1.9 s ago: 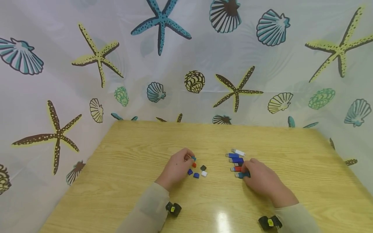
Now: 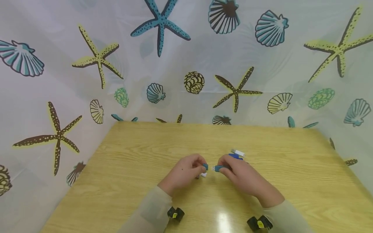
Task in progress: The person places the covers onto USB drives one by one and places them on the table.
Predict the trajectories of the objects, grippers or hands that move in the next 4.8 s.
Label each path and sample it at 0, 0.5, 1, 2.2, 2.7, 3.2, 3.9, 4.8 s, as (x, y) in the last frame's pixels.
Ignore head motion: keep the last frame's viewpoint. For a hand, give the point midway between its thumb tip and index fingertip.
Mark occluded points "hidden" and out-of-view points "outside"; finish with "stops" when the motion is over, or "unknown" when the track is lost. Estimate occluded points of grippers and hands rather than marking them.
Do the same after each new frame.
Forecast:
teal USB drive: (219, 168) (215, 168) (215, 169) (216, 169) (215, 172) (216, 172) (228, 174) (232, 175)
teal USB cap: (206, 166) (207, 167) (208, 168) (210, 168) (211, 170) (212, 172) (224, 174) (226, 175)
left hand: (206, 164) (207, 165) (207, 165) (210, 166) (211, 167) (208, 166) (206, 165) (207, 173)
right hand: (219, 166) (215, 165) (214, 166) (215, 166) (215, 169) (219, 168) (230, 170) (232, 169)

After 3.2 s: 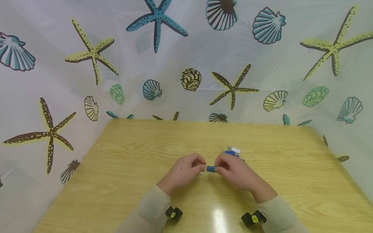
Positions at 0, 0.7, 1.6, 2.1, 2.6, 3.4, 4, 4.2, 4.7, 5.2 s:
teal USB drive: (213, 170) (225, 171) (228, 173) stops
teal USB cap: (209, 169) (221, 171) (223, 172) stops
left hand: (205, 163) (203, 163) (204, 170) (202, 172) (203, 171) (204, 166) stops
right hand: (216, 166) (226, 167) (228, 166) (228, 165) (227, 164) (235, 149) (235, 148) (234, 148) (237, 150) (238, 151)

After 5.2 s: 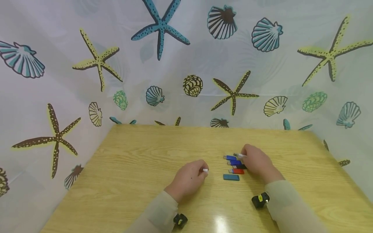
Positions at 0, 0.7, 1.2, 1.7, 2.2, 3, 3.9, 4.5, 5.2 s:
white USB drive: (241, 156) (231, 161) (223, 164) (220, 167) (219, 168) (217, 170) (214, 172) (215, 173) (225, 178)
white USB cap: (205, 170) (206, 168) (206, 166) (207, 166) (207, 167) (210, 169) (208, 171) (211, 172) (221, 177)
right hand: (240, 155) (227, 160) (222, 163) (219, 165) (218, 166) (215, 168) (214, 169) (215, 170) (225, 173)

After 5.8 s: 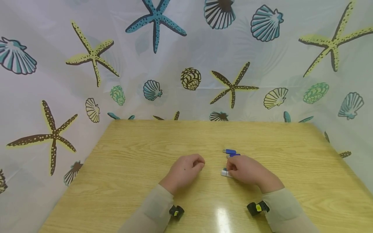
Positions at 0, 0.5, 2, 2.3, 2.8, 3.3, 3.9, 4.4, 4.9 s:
left hand: (204, 161) (202, 162) (196, 162) (197, 163) (201, 159) stops
right hand: (228, 169) (229, 165) (229, 159) (228, 159) (231, 155) (236, 154) (239, 157) stops

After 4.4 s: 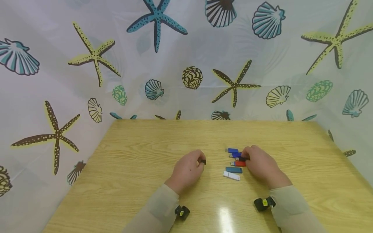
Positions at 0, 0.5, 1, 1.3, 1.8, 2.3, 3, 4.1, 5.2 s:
black USB drive: (242, 159) (242, 158) (228, 159) (221, 160) (218, 163) (216, 165) (217, 166) (230, 178) (232, 180)
black USB cap: (203, 162) (203, 162) (204, 161) (206, 161) (209, 161) (211, 163) (212, 165) (224, 177) (225, 179)
left hand: (204, 160) (204, 160) (205, 159) (208, 159) (209, 159) (212, 161) (214, 162) (209, 159) (200, 165)
right hand: (243, 157) (242, 156) (229, 156) (223, 159) (219, 161) (218, 162) (219, 163) (231, 174) (231, 168)

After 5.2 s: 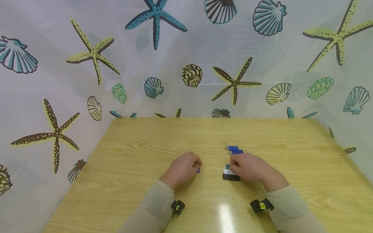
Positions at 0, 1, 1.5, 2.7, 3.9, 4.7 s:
blue USB drive: (233, 148) (233, 148) (232, 148) (232, 152) (215, 160) (213, 162)
blue USB cap: (198, 170) (199, 171) (202, 167) (203, 166) (205, 160) (207, 161)
left hand: (200, 163) (200, 168) (204, 166) (204, 163) (206, 158) (207, 159)
right hand: (231, 166) (233, 157) (233, 149) (233, 150) (217, 156) (215, 159)

